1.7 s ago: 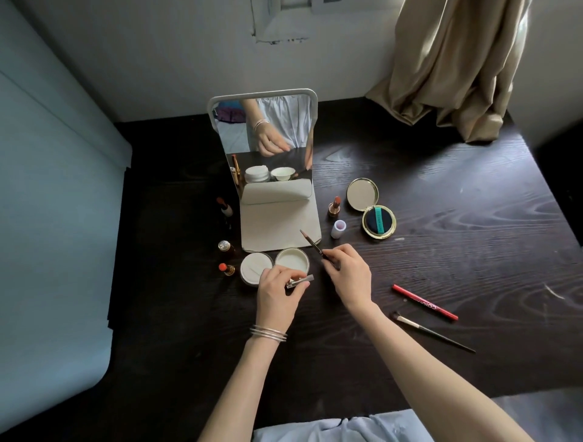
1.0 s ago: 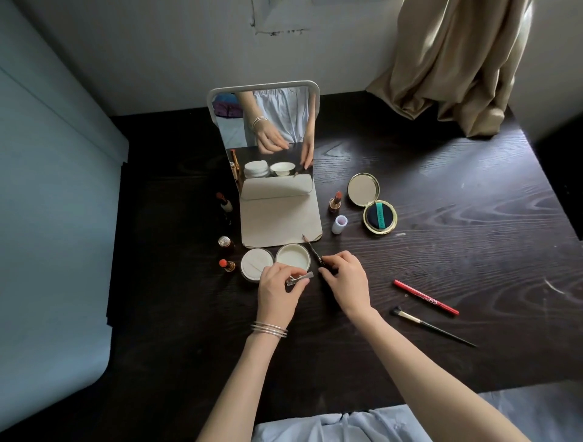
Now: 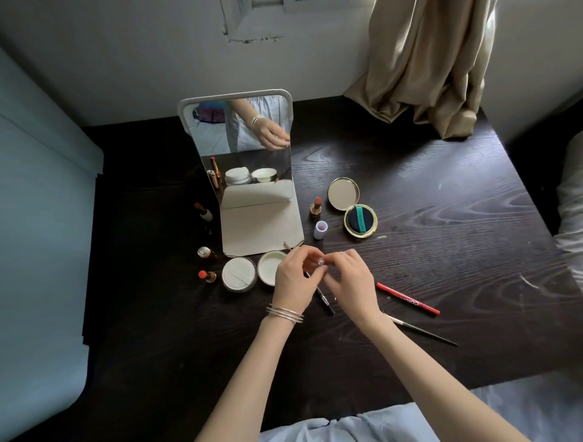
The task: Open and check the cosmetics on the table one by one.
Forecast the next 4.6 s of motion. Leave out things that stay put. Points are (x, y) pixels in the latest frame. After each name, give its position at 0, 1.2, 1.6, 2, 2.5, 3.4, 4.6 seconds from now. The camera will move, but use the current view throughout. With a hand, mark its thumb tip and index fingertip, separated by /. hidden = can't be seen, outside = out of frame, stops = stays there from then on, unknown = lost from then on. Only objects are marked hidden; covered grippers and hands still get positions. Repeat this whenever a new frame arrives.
small clear pencil cap: (321, 262) (338, 235) stops
red eyeliner pen: (409, 299) (409, 299) (408, 296) (410, 286) (342, 268) (333, 266) (351, 277)
red eyeliner cap: (382, 287) hidden (385, 286) (364, 276) (332, 259) (311, 268) hidden
left hand: (324, 268)/(323, 257) (340, 268)/(342, 258) (389, 294)/(393, 281) (392, 283)/(392, 273) (337, 273)/(335, 260) (313, 272)/(311, 265) (327, 278)/(326, 270)
right hand: (323, 270)/(322, 264) (356, 258)/(360, 252) (409, 311)/(411, 298) (397, 292)/(396, 285) (338, 278)/(342, 270) (343, 271)/(345, 262) (366, 276)/(364, 266)

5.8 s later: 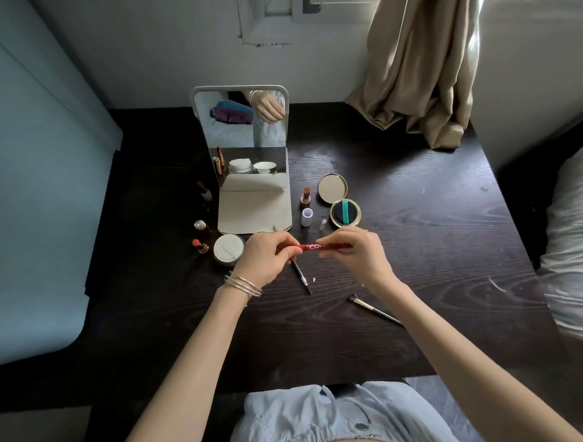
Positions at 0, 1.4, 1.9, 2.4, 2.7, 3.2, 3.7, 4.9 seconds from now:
red eyeliner pen: (319, 247) (302, 235) (295, 239) (294, 239) (294, 239) (298, 242) (303, 247) (303, 247)
red eyeliner cap: hidden (263, 244) (252, 243) (255, 246) (259, 244) (292, 233) (321, 228) (338, 231)
left hand: (299, 248)/(301, 248) (266, 247)/(267, 245) (256, 246)/(257, 243) (261, 249)/(261, 246) (264, 248)/(264, 246) (289, 239)/(293, 233) (308, 239)/(313, 229) (307, 244)/(317, 243)
right hand: (316, 251)/(316, 240) (304, 240)/(304, 239) (301, 243)/(302, 243) (298, 244)/(303, 242) (298, 243)/(304, 242) (291, 243)/(292, 236) (319, 235)/(320, 230) (337, 238)/(338, 233)

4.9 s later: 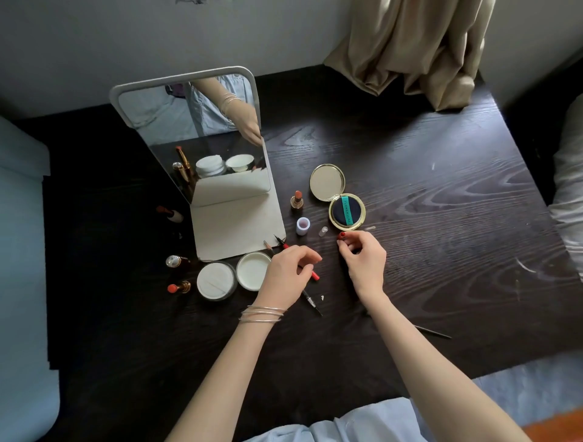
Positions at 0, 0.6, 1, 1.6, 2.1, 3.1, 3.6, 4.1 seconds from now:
makeup brush with black handle: (425, 330) (425, 330) (417, 333) (412, 331) (387, 324) (298, 245) (300, 244) (303, 244)
left hand: (308, 262)/(320, 259) (349, 293)/(362, 288) (380, 325)/(391, 318) (392, 338)/(391, 329) (361, 308)/(359, 306) (283, 237)/(279, 236) (284, 263)/(287, 242) (291, 257)/(291, 235)
right hand: (341, 242)/(341, 237) (380, 293)/(384, 285) (410, 330)/(410, 318) (412, 329)/(403, 320) (381, 319)/(378, 309) (329, 266)/(325, 262) (329, 260)/(325, 257) (333, 262)/(331, 255)

